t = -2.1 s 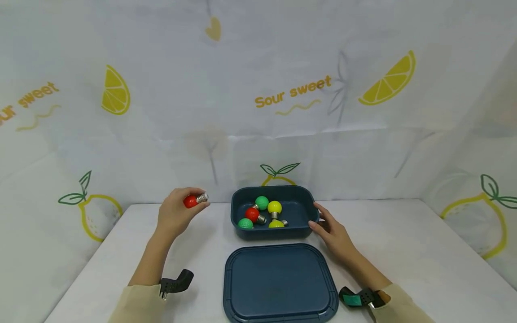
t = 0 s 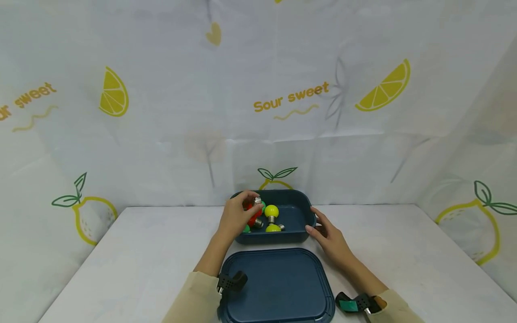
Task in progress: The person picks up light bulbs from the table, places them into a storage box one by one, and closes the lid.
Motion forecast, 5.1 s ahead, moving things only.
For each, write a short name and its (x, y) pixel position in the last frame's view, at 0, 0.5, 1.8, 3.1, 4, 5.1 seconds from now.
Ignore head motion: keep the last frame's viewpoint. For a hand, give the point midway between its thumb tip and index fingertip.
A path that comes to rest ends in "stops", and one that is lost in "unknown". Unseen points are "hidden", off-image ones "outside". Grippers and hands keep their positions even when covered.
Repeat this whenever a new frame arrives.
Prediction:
red light bulb: (250, 204) (251, 205) (253, 213) (241, 219) stops
left hand: (267, 202) (267, 204) (268, 214) (246, 219) (235, 271) (236, 280)
right hand: (315, 217) (315, 217) (315, 218) (326, 221) (326, 276) (328, 280)

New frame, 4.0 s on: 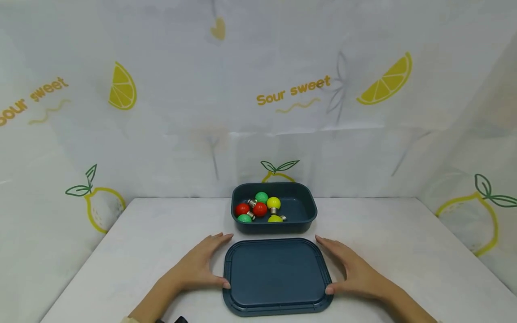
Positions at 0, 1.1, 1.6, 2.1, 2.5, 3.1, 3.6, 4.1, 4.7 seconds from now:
dark blue storage box lid: (277, 275) (278, 270) (281, 272) (281, 271) (282, 267) (283, 255) (282, 246) (285, 196) (282, 180)
left hand: (238, 259) (239, 267) (246, 273) (248, 273) (248, 267) (241, 249) (228, 234) (225, 189) (237, 167)
right hand: (325, 264) (327, 269) (325, 271) (325, 273) (328, 266) (340, 245) (348, 236) (354, 190) (347, 167)

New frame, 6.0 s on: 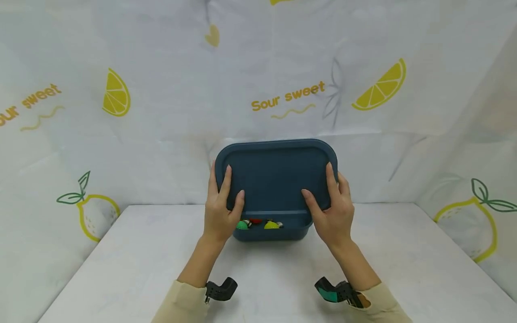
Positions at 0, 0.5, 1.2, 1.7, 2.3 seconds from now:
dark blue storage box lid: (276, 179) (273, 189) (269, 205) (269, 209) (269, 212)
left hand: (242, 179) (243, 185) (245, 197) (246, 202) (246, 203)
right hand: (322, 178) (312, 187) (305, 200) (306, 203) (308, 205)

